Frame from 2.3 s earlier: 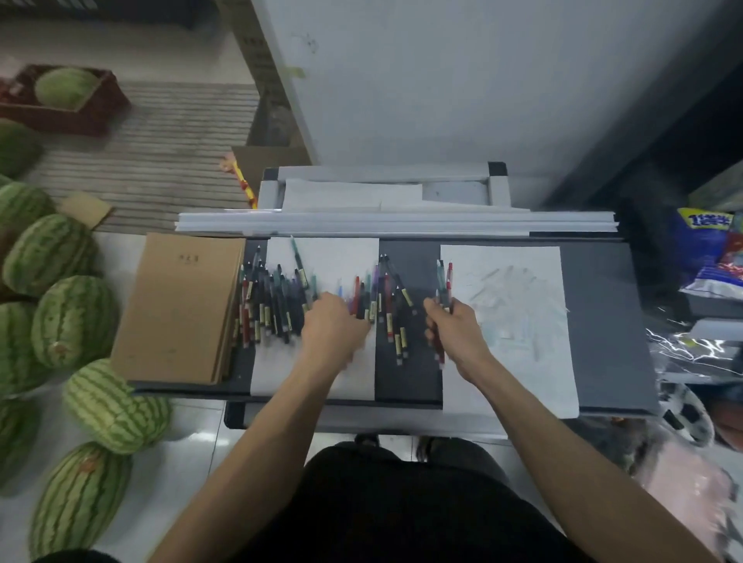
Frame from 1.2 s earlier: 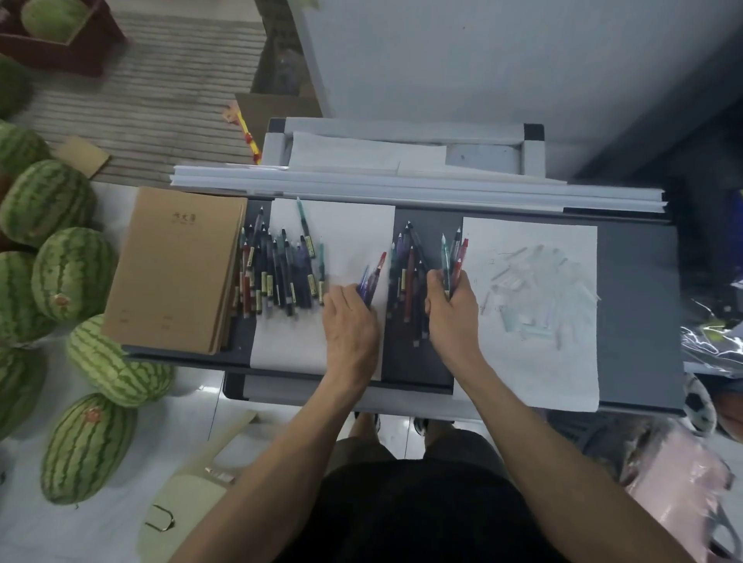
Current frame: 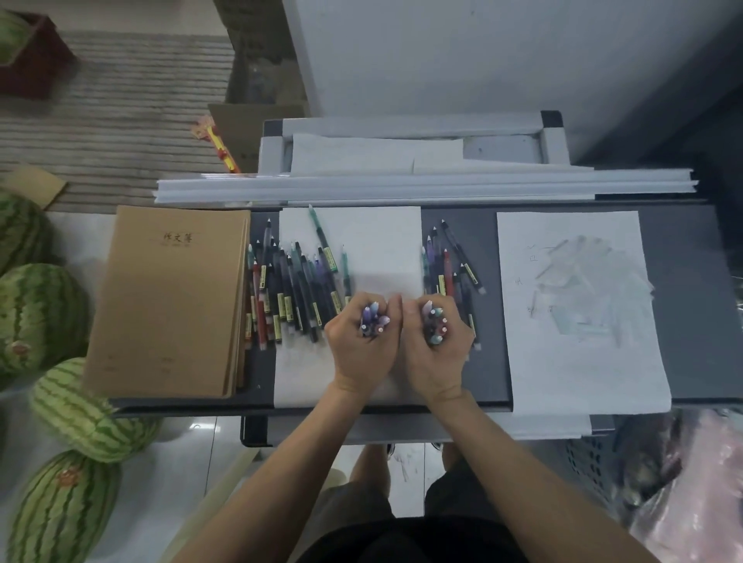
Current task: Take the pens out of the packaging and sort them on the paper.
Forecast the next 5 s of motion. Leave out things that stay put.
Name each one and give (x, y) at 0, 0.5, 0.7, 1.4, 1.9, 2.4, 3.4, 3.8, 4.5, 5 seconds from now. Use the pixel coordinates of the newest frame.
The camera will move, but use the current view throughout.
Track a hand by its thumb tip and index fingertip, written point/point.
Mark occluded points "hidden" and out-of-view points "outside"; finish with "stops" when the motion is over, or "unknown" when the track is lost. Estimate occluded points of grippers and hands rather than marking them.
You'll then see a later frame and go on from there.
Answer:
bunch of purple, blue and red pens: (371, 320) (359, 269) (359, 269) (359, 272) (345, 293) (355, 268) (355, 268) (355, 268) (355, 268) hidden
bunch of red, green and black pens: (434, 325) (424, 274) (413, 281) (388, 269) (382, 278) (395, 242) (395, 242) (395, 242) (395, 242) hidden
bunch of mostly dark pens: (448, 269) (448, 269) (448, 269) (448, 269) (448, 269) (448, 269) (453, 275) (451, 288) (436, 286) (413, 291)
left hand: (388, 295)/(379, 315) (385, 268)/(379, 277) (374, 279)/(367, 278) (370, 292)/(350, 259) (362, 306)/(363, 276) (390, 354)/(398, 317) (436, 307)/(440, 253) (414, 304)/(432, 271) (407, 318)/(423, 288) (374, 315)/(385, 295)
right hand: (414, 298)/(414, 313) (403, 271)/(400, 290) (400, 283)/(392, 286) (381, 275)/(394, 246) (409, 261)/(400, 246) (404, 351)/(421, 347) (445, 308)/(476, 277) (449, 307)/(470, 296) (431, 293)/(446, 282) (404, 286)/(415, 284)

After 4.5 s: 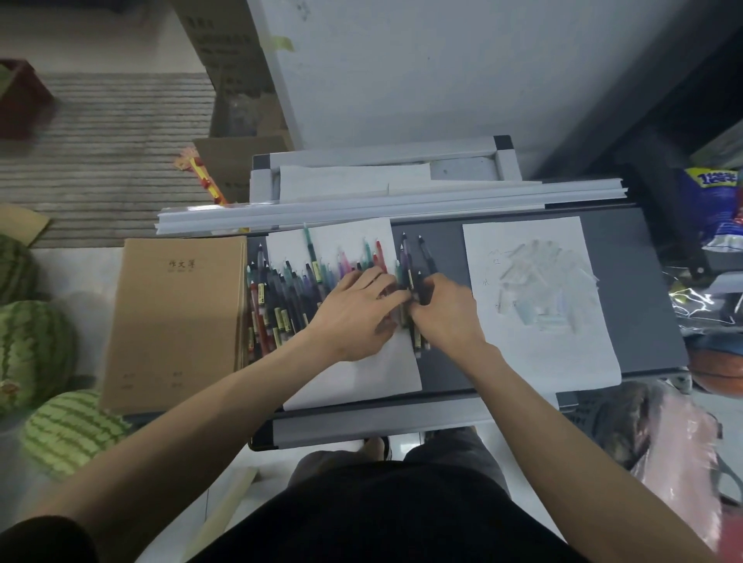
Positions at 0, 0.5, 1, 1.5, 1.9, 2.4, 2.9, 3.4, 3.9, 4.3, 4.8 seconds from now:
bunch of mostly dark pens: (413, 290) (391, 296) (407, 279) (420, 262) (419, 265) (384, 283) (332, 307) hidden hidden hidden hidden
large pile of mostly black pens: (282, 304) (282, 304) (282, 304) (282, 304) (282, 304) (282, 304) (297, 308) (296, 308) (293, 298) (289, 303) (289, 303)
left hand: (392, 321)/(404, 294) (363, 320)/(371, 302) (388, 308)/(396, 284) (390, 288)/(388, 268) (393, 297)/(380, 297) (379, 289)/(375, 295) (309, 284)/(292, 295) (306, 293)/(300, 306) (309, 308)/(298, 316) (303, 316)/(291, 305) (367, 339)/(361, 319)
right hand: (411, 298)/(423, 287) (387, 293)/(396, 291) (431, 283)/(435, 273) (444, 282)/(450, 284) (438, 318)/(446, 324) (393, 322)/(406, 337) (352, 297)/(367, 305) (326, 303)/(342, 314) (348, 291)/(346, 297) (382, 319)/(383, 303) (434, 324)/(437, 302)

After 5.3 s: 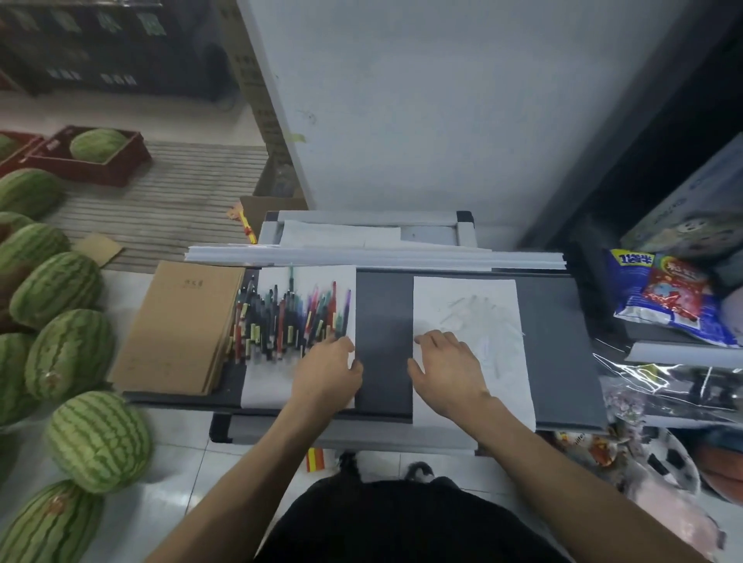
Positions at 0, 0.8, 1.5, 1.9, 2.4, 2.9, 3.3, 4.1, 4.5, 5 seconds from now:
purple gel pen: (346, 311) (352, 313) (358, 315) (368, 323) (375, 329) (377, 309) (379, 304) (386, 312) (382, 290) (380, 284)
clear plastic pen cap: hidden hidden hidden hidden hidden (422, 287) (411, 294) (402, 307) (402, 290) (398, 284)
left hand: (355, 355)/(351, 346) (346, 303)/(339, 305) (359, 322)/(354, 328) (366, 334)/(360, 341) (372, 334)/(368, 342) (371, 311)/(379, 323) (381, 306)/(386, 313) (399, 312)/(392, 328) (363, 296)/(366, 298) (358, 292)/(361, 292)
right hand: (416, 355)/(420, 340) (427, 358)/(431, 343) (448, 328)/(442, 313) (457, 321)/(442, 313) (461, 322)/(446, 310) (437, 296)/(419, 289) (423, 299)/(417, 296) (416, 311)/(412, 315) (413, 299)/(408, 298) (415, 293)/(409, 289)

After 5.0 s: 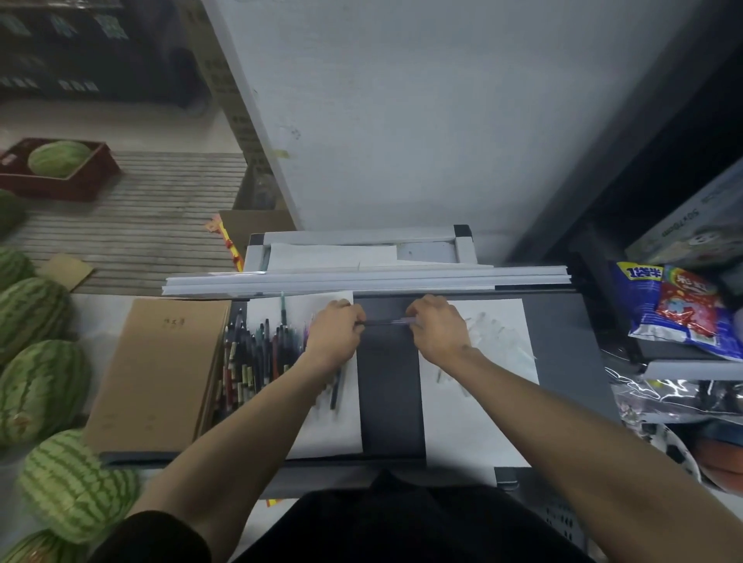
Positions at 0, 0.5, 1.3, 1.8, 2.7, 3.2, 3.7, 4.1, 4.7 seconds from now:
green gel pen: (336, 388) (338, 392) (355, 368) (387, 373) (402, 379) (399, 379) (395, 375) (393, 367) (388, 341)
clear plastic pen cap: hidden hidden hidden (444, 330) (452, 346) (443, 344) (420, 359) (410, 360) (408, 337)
left hand: (357, 323)/(360, 322) (333, 363)/(333, 368) (356, 371)/(350, 376) (390, 368)/(395, 386) (409, 369)/(414, 387) (404, 368)/(411, 384) (397, 365)/(404, 385) (400, 360)/(399, 377) (364, 339)/(372, 339)
right hand: (418, 321)/(411, 315) (443, 362)/(440, 347) (434, 361)/(435, 360) (448, 344)/(430, 325) (453, 339)/(440, 351) (450, 339)/(439, 348) (421, 355)/(416, 369) (417, 354)/(412, 363) (464, 360)/(461, 351)

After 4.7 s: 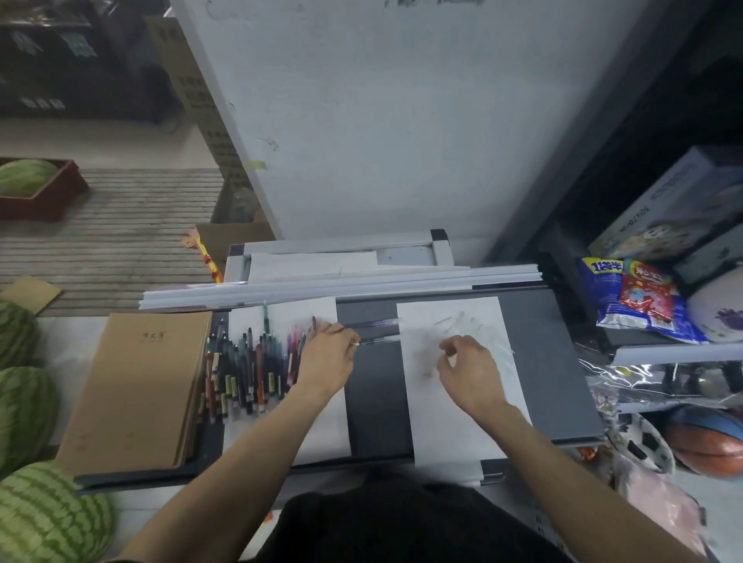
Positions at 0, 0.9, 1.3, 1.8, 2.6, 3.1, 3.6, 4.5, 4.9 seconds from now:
green gel pen: (371, 341) (368, 356) stops
green gel pen: hidden (299, 359) (305, 355) (368, 365) (387, 372) (382, 378) (383, 374) (371, 341) (371, 342)
clear plastic pen cap: hidden hidden (453, 350) (426, 352) (426, 337) (407, 356) (405, 371) (391, 337) (391, 338)
left hand: (348, 342)/(356, 342) (299, 371)/(294, 361) (291, 368)/(292, 375) (330, 380)/(349, 390) (342, 391)/(361, 401) (340, 387)/(358, 399) (357, 370)/(356, 381) (347, 346)/(349, 342) (303, 353)/(301, 345)
right hand: (446, 357)/(443, 349) (449, 361)/(454, 351) (444, 353)/(444, 350) (427, 343)/(415, 336) (438, 329)/(428, 326) (416, 347)/(410, 347) (418, 374)/(418, 366) (477, 371)/(487, 371) (481, 368)/(485, 373)

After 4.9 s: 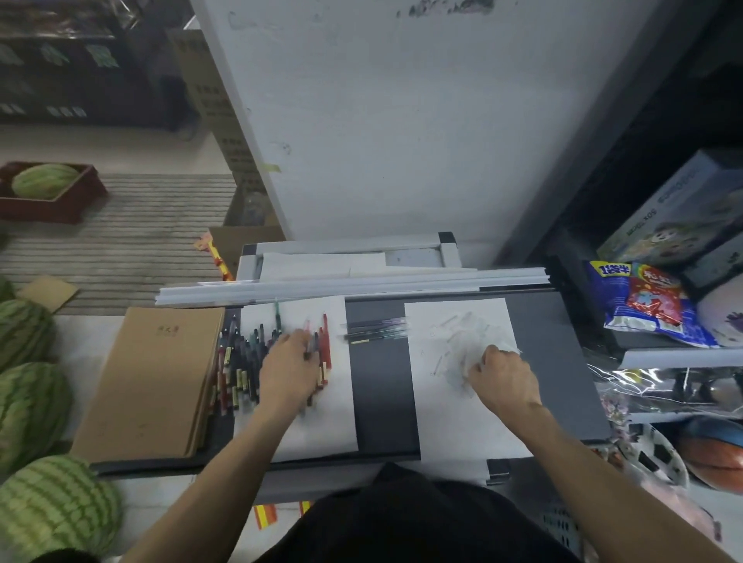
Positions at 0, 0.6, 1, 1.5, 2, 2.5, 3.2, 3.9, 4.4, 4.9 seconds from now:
purple gel pen: (376, 324) (376, 324) (376, 324) (376, 324) (376, 324) (376, 324) (386, 322) (360, 333) (353, 331) (354, 334)
green gel pen: (376, 331) (376, 331) (376, 331) (376, 331) (376, 331) (376, 331) (389, 326) (365, 333) (360, 333) (359, 340)
pink gel pen: (303, 345) (301, 338) (353, 344) (369, 336) (369, 333) (379, 348) (384, 339) (373, 348) (375, 352) (375, 355)
clear plastic pen cap: (396, 322) (396, 322) (396, 322) (396, 322) (396, 322) (396, 322) (398, 321) (360, 313) (352, 313) (353, 315)
clear plastic pen cap: (397, 329) (397, 329) hidden hidden hidden hidden (398, 326) (366, 315) (360, 315) (360, 316)
clear plastic pen cap: (398, 335) (398, 335) hidden hidden hidden hidden (398, 332) (373, 313) (366, 313) (367, 314)
clear plastic pen cap: hidden hidden (406, 330) (414, 320) (405, 326) (406, 342) hidden hidden (379, 328) (380, 329)
left hand: (313, 349)/(310, 341) (301, 344)/(295, 348) (336, 351)/(349, 348) (351, 344)/(362, 342) (351, 342)/(361, 334) (359, 348)/(363, 361) (369, 344)/(374, 338) (376, 356)/(366, 343) (374, 363)/(354, 333) (322, 364)/(322, 348)
right hand: (488, 368)/(492, 372) (431, 363)/(432, 370) (415, 328)/(406, 334) (426, 315)/(419, 322) (416, 323)/(402, 318) (400, 342)/(392, 348) (392, 341)/(385, 345) (377, 339)/(376, 333) (394, 342)/(390, 337) (463, 354)/(460, 338)

